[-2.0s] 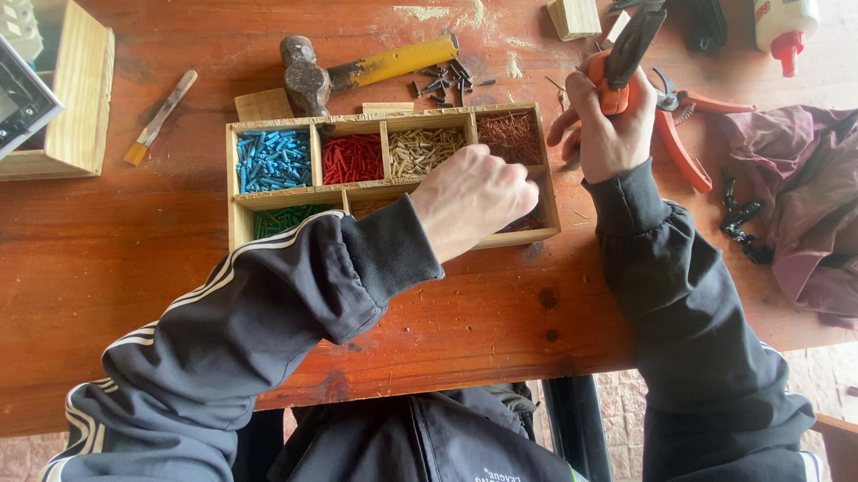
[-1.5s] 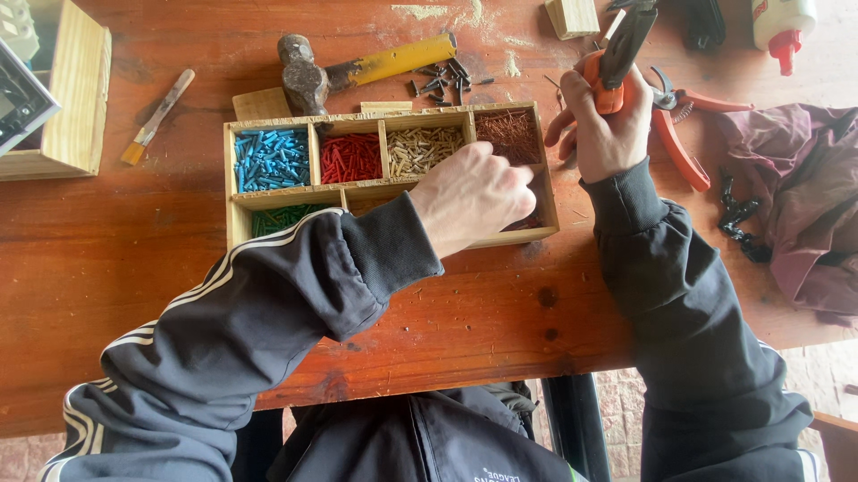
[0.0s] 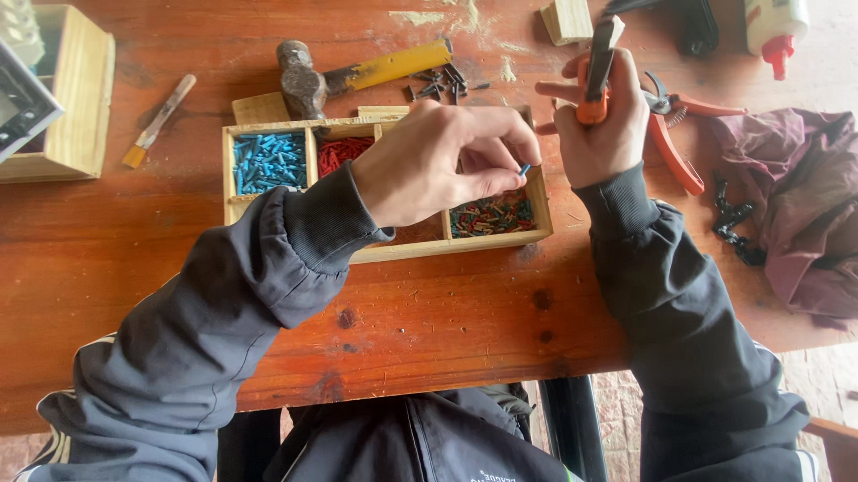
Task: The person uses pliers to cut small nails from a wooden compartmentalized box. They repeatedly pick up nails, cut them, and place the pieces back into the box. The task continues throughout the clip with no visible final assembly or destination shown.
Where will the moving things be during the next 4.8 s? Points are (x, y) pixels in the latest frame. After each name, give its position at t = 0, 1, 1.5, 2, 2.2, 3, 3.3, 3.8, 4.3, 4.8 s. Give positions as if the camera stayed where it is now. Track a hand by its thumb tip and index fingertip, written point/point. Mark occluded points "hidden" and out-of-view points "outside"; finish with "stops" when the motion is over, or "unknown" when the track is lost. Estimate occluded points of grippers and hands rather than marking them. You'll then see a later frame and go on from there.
orange-handled combination pliers: (595, 88) (563, 132) (567, 121) (581, 111) (596, 105) (608, 82) stops
small blue wire piece: (524, 170) (490, 169) (298, 159) hidden hidden hidden hidden hidden hidden hidden
left hand: (520, 193)/(527, 168) (482, 165)/(496, 163) (285, 160)/(307, 162) (225, 128)/(254, 110) (293, 91)/(295, 99) (486, 183)/(467, 205) (487, 185)/(472, 220) (484, 177)/(462, 196) (482, 185)/(470, 193) (483, 162)/(459, 192)
right hand: (576, 113)/(577, 80) (541, 110)/(549, 94) (529, 107)/(557, 92) (554, 118)/(559, 88) (584, 115)/(573, 77) (566, 79)/(562, 81) (567, 81)/(563, 81) (567, 82)/(561, 82) (566, 77)/(564, 81) (562, 76)/(563, 83)

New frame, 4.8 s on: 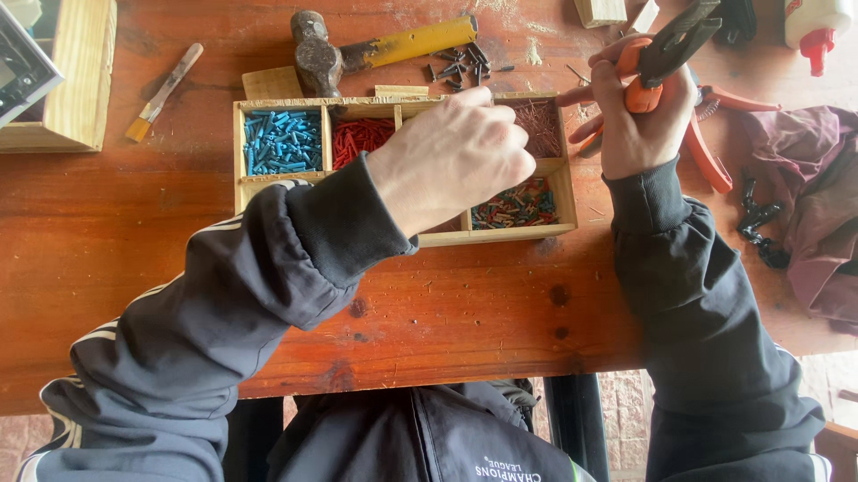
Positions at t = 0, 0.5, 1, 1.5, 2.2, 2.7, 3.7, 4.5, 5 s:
orange-handled combination pliers: (652, 70) (652, 71) (650, 72) (649, 70) (651, 71) (650, 71) (592, 119) (578, 121) (587, 118)
small insulated copper wire piece: hidden hidden hidden hidden hidden hidden hidden (506, 136) (538, 131)
left hand: (508, 152)/(482, 183) (487, 136)/(471, 136) (492, 134)/(470, 155) (517, 171)/(497, 208) (522, 176)/(579, 187) (485, 133)/(569, 123) (485, 126)/(497, 52) (479, 130)/(496, 60) (460, 115)/(485, 73)
right hand: (600, 63)/(600, 70) (600, 63)/(601, 67) (596, 65)/(603, 68) (598, 65)/(604, 70) (604, 63)/(596, 68) (602, 65)/(603, 70) (596, 97)/(589, 78) (601, 126)/(578, 99) (577, 99)/(581, 96)

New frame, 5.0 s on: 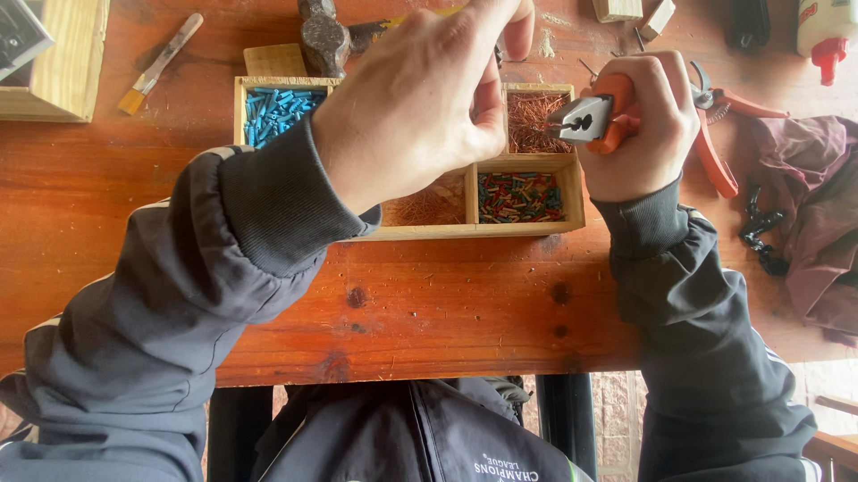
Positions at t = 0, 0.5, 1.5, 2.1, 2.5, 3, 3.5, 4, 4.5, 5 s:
orange-handled combination pliers: (603, 115) (607, 113) (594, 120) (619, 102) (644, 89) (655, 81) (655, 80) (646, 100) (614, 119) (625, 107)
small insulated copper wire piece: (552, 126) (564, 117) (529, 134) hidden hidden hidden hidden hidden hidden hidden
left hand: (478, 104)/(511, 60) (409, 156)/(430, 167) (533, 154)/(550, 123) (348, 84)/(399, 86) (524, 143)/(509, 148) (515, 154)/(499, 182) (508, 140)/(520, 173) (559, 142)/(566, 124) (577, 143)/(571, 105) (370, 63)/(399, 55)
right hand: (594, 95)/(599, 93) (591, 93)/(597, 92) (612, 110)/(598, 92) (608, 93)/(610, 81) (613, 89)/(628, 71) (610, 79)/(627, 66) (606, 77)/(627, 67) (627, 113)/(633, 65) (584, 84)/(608, 78) (617, 103)/(618, 74)

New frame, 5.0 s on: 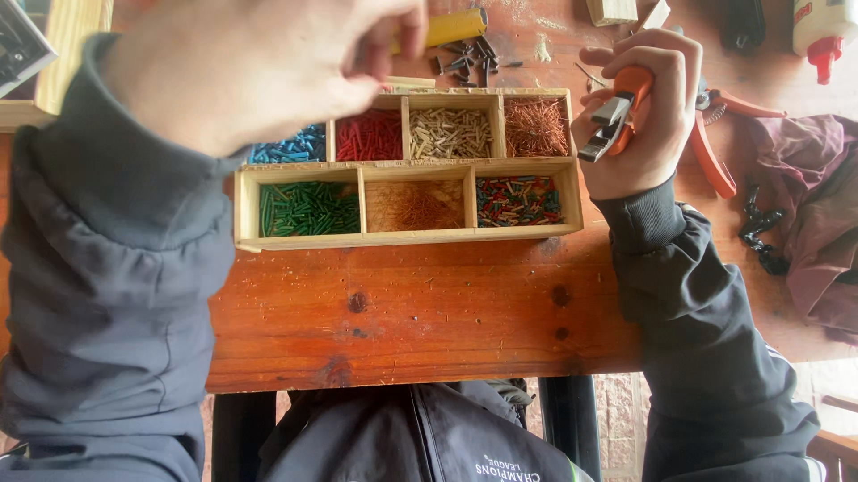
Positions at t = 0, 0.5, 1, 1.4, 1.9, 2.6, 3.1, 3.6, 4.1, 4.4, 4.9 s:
orange-handled combination pliers: (619, 111) (626, 102) (628, 99) (598, 103) (598, 101) (597, 101) (597, 102) (602, 100) (600, 101) (601, 100) (606, 97)
left hand: (367, 73)/(395, 64) (388, 73)/(404, 61) (428, 111)/(431, 96) (405, 108)/(409, 72) (407, 118)/(407, 80) (419, 121)/(418, 87) (463, 105)/(426, 127) (499, 175)/(474, 207) (497, 196)/(487, 226) (488, 187)/(488, 226) (525, 189)/(523, 189)
right hand: (611, 108)/(611, 79) (607, 115)/(609, 76) (604, 108)/(610, 73) (586, 104)/(578, 72) (586, 101)/(580, 71) (583, 102)/(578, 69) (584, 102)/(578, 70) (573, 90)/(585, 74) (572, 94)/(584, 75) (572, 94)/(584, 75) (580, 91)/(598, 72)

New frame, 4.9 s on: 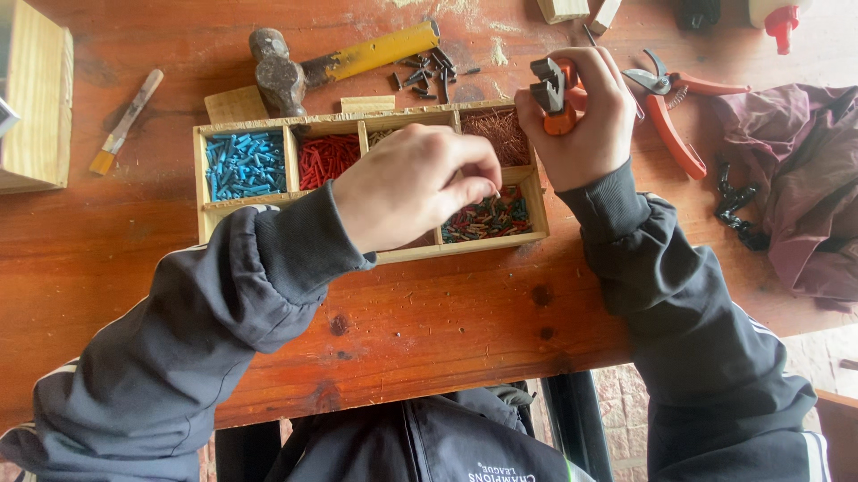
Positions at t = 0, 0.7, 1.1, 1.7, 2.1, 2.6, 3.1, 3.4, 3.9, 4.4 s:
orange-handled combination pliers: (558, 95) (508, 179) (504, 163) (500, 185) (493, 196) (494, 200) (500, 207) (494, 217) (488, 196) (485, 215)
small pale wire piece: (496, 193) (466, 190) (445, 188) (427, 211) hidden hidden hidden hidden hidden hidden
left hand: (488, 194)/(486, 194) (412, 184)/(417, 216) (425, 178)/(440, 172) (436, 206)/(427, 166) (435, 214)/(423, 179) (440, 217)/(444, 200) (446, 234)/(454, 222) (443, 248)/(454, 240) (445, 222)/(457, 219) (449, 240)/(459, 236)
right hand: (532, 92)/(546, 71) (499, 136)/(502, 126) (505, 128)/(495, 112) (514, 159)/(501, 138) (482, 185)/(497, 153) (483, 165)/(494, 161) (495, 166)/(513, 184) (479, 172)/(503, 198) (480, 144)/(510, 149) (485, 235)/(502, 177)

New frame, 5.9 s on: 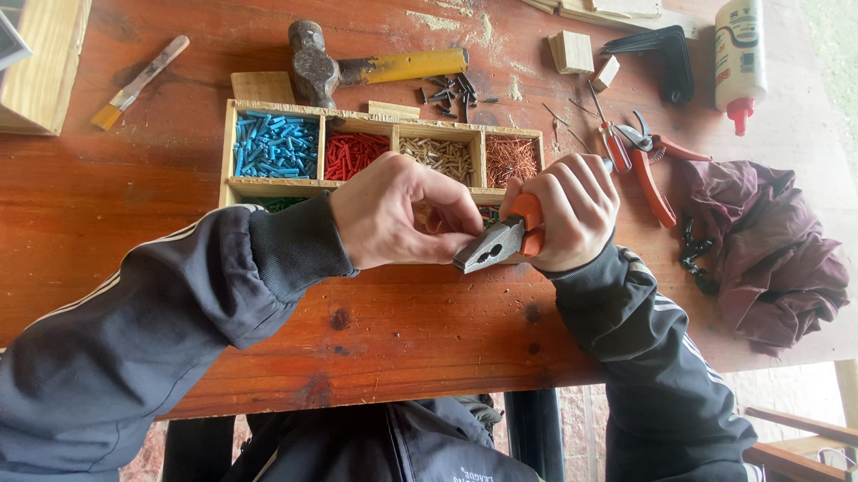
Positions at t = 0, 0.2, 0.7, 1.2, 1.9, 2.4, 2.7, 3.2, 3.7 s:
orange-handled combination pliers: (515, 232) (518, 229) (520, 230) (517, 228) (541, 208) (539, 210) (542, 211) (525, 216) (519, 225)
small pale wire piece: hidden hidden hidden hidden (482, 227) (482, 229) (483, 231) (475, 200) (480, 218)
left hand: (474, 251)/(483, 245) (475, 250)/(482, 244) (482, 247)/(492, 236) (481, 245)/(484, 238) (475, 230)/(481, 225) (471, 234)/(483, 224) (470, 235)/(482, 225) (468, 200)/(482, 199) (474, 230)/(481, 213)
right hand: (509, 185)/(529, 204) (516, 189)/(533, 204) (519, 176)/(532, 202) (526, 172)/(537, 201) (542, 161)/(550, 187) (540, 163)/(550, 188) (541, 162)/(551, 187) (534, 168)/(543, 196) (526, 174)/(537, 202)

